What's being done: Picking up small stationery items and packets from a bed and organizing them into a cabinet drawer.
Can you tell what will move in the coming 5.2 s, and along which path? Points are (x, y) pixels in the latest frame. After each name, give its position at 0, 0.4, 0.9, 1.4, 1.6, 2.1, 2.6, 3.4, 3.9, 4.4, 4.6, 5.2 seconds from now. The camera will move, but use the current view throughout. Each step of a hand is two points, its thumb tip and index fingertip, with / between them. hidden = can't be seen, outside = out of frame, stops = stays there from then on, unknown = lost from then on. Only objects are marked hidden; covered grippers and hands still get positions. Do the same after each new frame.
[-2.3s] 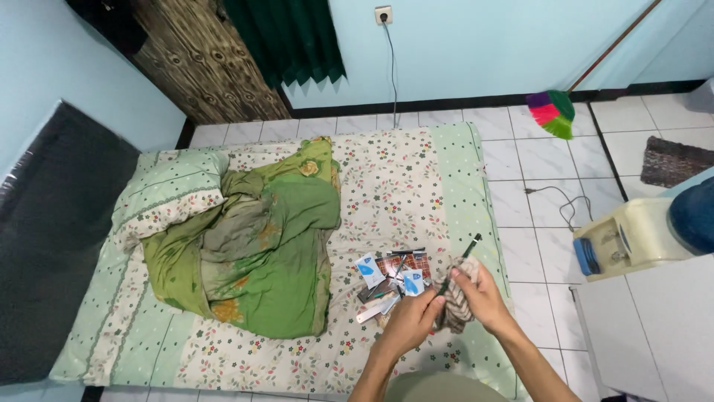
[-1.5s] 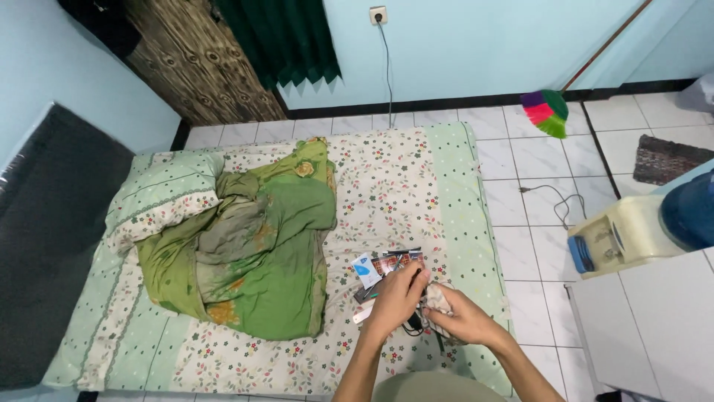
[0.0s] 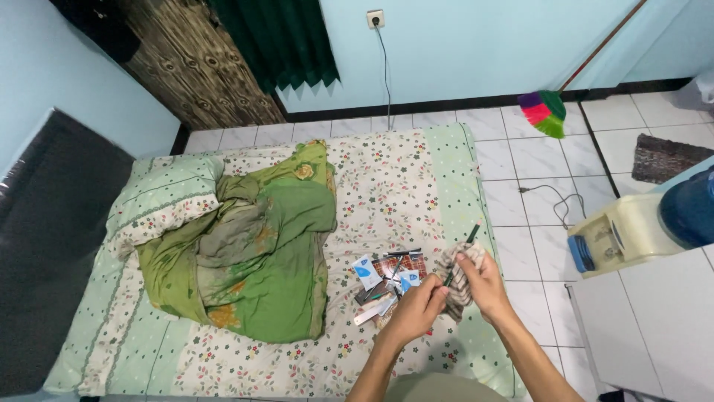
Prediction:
beige checked cloth: (457, 281) (455, 282) (450, 285) (447, 309) (462, 305) (461, 283) (456, 284) (467, 301) (456, 287) (466, 290) (454, 283) (469, 301)
long dark green pencil: (459, 260) (454, 249) (445, 288) (410, 277) (394, 241) (463, 270) (453, 298) (405, 250) (452, 260) (458, 273) (445, 297) (400, 250)
left hand: (446, 290)/(438, 299) (442, 286)/(435, 298) (426, 268)/(428, 261) (387, 250)/(397, 260) (360, 249)/(370, 250) (446, 296)/(433, 312) (428, 277)/(428, 277) (367, 250)/(374, 257) (446, 290)/(443, 303) (453, 297)/(448, 310) (432, 269)/(429, 273) (352, 254)/(364, 258)
right hand: (460, 255)/(455, 253) (445, 267)/(442, 262) (442, 287)/(437, 290) (435, 312)/(439, 314) (453, 293)/(447, 292) (471, 259)/(469, 256) (446, 287)/(444, 291) (458, 288)/(456, 290) (444, 273)/(448, 280) (459, 257)/(463, 264) (437, 284)/(437, 285) (459, 293)/(450, 291)

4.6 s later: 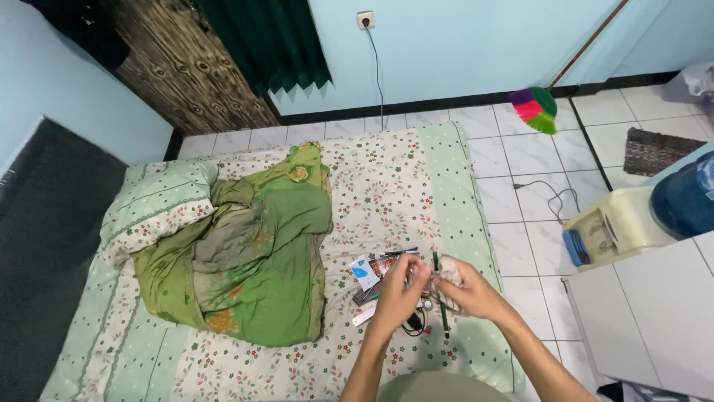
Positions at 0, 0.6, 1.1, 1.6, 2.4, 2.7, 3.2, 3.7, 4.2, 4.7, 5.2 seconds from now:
beige checked cloth: (450, 280) (465, 298) (445, 278) (455, 278) (467, 300) (438, 277) (449, 276) (471, 341) outside outside outside
long dark green pencil: (441, 295) (395, 249) (442, 246) (454, 255) (362, 248) (440, 257) (440, 270) (469, 293) outside outside outside
left hand: (427, 267)/(424, 271) (347, 254)/(359, 259) (430, 284)/(427, 289) (441, 296)/(436, 301) (334, 254)/(341, 254) (428, 282)/(428, 291) (434, 287)/(432, 301) (453, 311)/(458, 323) outside outside outside
right hand: (433, 282)/(433, 283) (455, 290)/(446, 288) (435, 265)/(430, 253) (451, 253)/(448, 245) (462, 288)/(454, 281) (437, 265)/(434, 276) (454, 243)/(455, 251) (479, 323)/(478, 313) outside outside outside

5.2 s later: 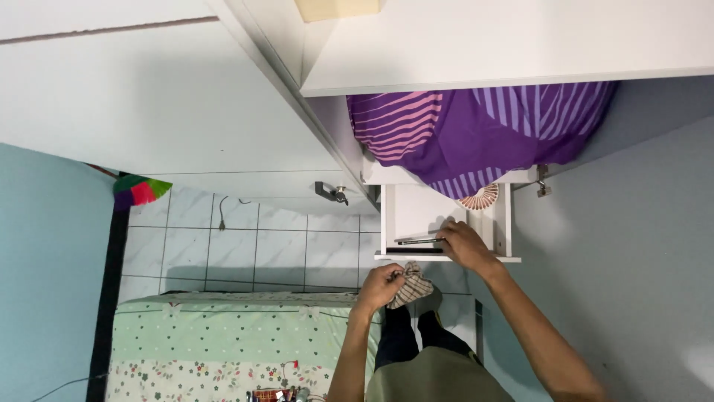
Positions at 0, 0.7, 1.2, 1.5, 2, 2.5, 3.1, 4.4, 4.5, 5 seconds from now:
beige checked cloth: (411, 287) (380, 257) (382, 258) (382, 260) (384, 260) (390, 258) (408, 283) (311, 382) (311, 381) (302, 365)
left hand: (403, 276)/(407, 275) (372, 243)/(370, 250) (372, 246)/(371, 250) (370, 248)/(370, 251) (372, 247)/(371, 251) (379, 250)/(378, 254) (395, 277)/(387, 265) outside outside outside
right hand: (442, 240)/(440, 240) (430, 248)/(425, 246) (429, 249)/(423, 246) (429, 250)/(425, 247) (430, 248)/(425, 248) (434, 241)/(431, 238) (405, 274)/(420, 262) (302, 400)/(306, 372) (303, 397)/(307, 371) (315, 378)/(309, 382)

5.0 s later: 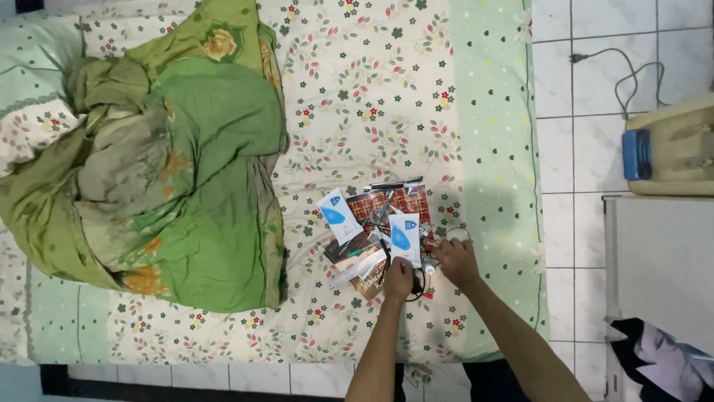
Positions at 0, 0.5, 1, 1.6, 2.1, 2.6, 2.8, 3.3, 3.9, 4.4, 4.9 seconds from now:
beige checked cloth: (456, 239) (505, 270) (521, 356) (560, 381) outside outside outside outside outside outside outside
short dark green pencil: (433, 248) (483, 266) (450, 339) (501, 386) outside outside outside outside outside outside outside
left hand: (406, 262)/(408, 264) (392, 270)/(396, 273) (451, 352)/(464, 342) outside outside outside outside outside outside outside outside
right hand: (440, 257)/(435, 251) (496, 280)/(500, 270) (509, 346)/(517, 296) (538, 386)/(529, 337) outside/(634, 342) outside/(619, 398) outside outside/(692, 373) outside outside outside

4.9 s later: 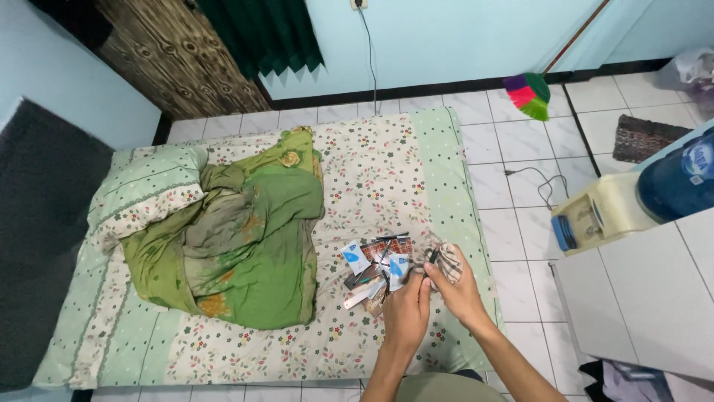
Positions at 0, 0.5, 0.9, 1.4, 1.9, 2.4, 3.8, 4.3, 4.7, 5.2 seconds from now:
beige checked cloth: (444, 262) (439, 274) (454, 265) (439, 264) (445, 262) (452, 263) (440, 293) (447, 271) (454, 262) (452, 263)
short dark green pencil: (431, 261) (430, 297) (417, 266) (426, 265) hidden hidden (423, 286) (439, 275) (440, 276) (437, 268)
left hand: (426, 281)/(426, 285) (422, 269)/(416, 275) (394, 255)/(403, 265) (425, 277)/(422, 279) (437, 283)/(435, 283) (441, 282)/(441, 286) (420, 267)/(414, 280) (437, 288)/(433, 297) (439, 285)/(437, 292) (439, 283)/(439, 291)
right hand: (427, 262)/(428, 249) (423, 291)/(425, 276) (472, 248)/(459, 246) (431, 268)/(431, 251) (442, 260)/(434, 255) (447, 260)/(438, 256) (432, 309)/(438, 308) (448, 267)/(443, 255) (445, 263)/(455, 231) (443, 261)/(437, 253)

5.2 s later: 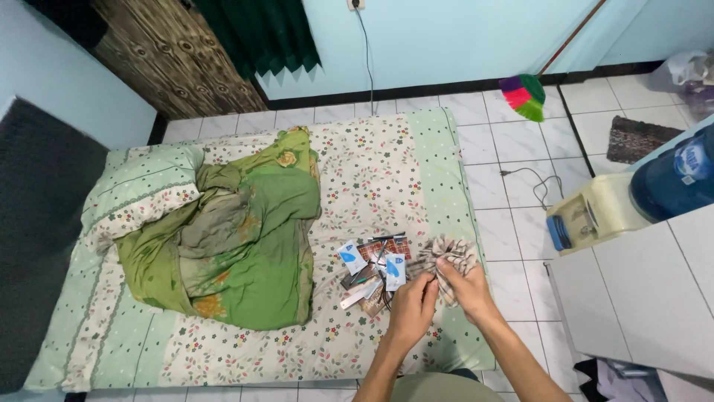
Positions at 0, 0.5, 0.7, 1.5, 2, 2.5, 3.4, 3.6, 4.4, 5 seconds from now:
beige checked cloth: (447, 262) (439, 260) (472, 242) (470, 250) (446, 274) (447, 297) (435, 276) (448, 262) (460, 256) (465, 257)
short dark green pencil: (433, 268) (430, 261) (428, 258) (429, 266) (440, 270) (428, 285) (434, 265) (434, 265) (432, 266) (428, 273)
left hand: (435, 283)/(436, 290) (430, 281)/(429, 292) (421, 275)/(426, 282) (422, 285)/(427, 290) (435, 289)/(435, 280) (429, 275)/(430, 280) (423, 284)/(425, 291) (433, 285)/(429, 297) (425, 284)/(430, 293) (422, 292)/(427, 294)
right hand: (438, 260)/(433, 253) (430, 260)/(425, 253) (472, 233)/(472, 224) (479, 241)/(475, 233) (446, 261)/(439, 262) (428, 287)/(421, 285) (435, 265)/(434, 254) (455, 255)/(476, 235) (459, 254)/(455, 248) (470, 253)/(468, 242)

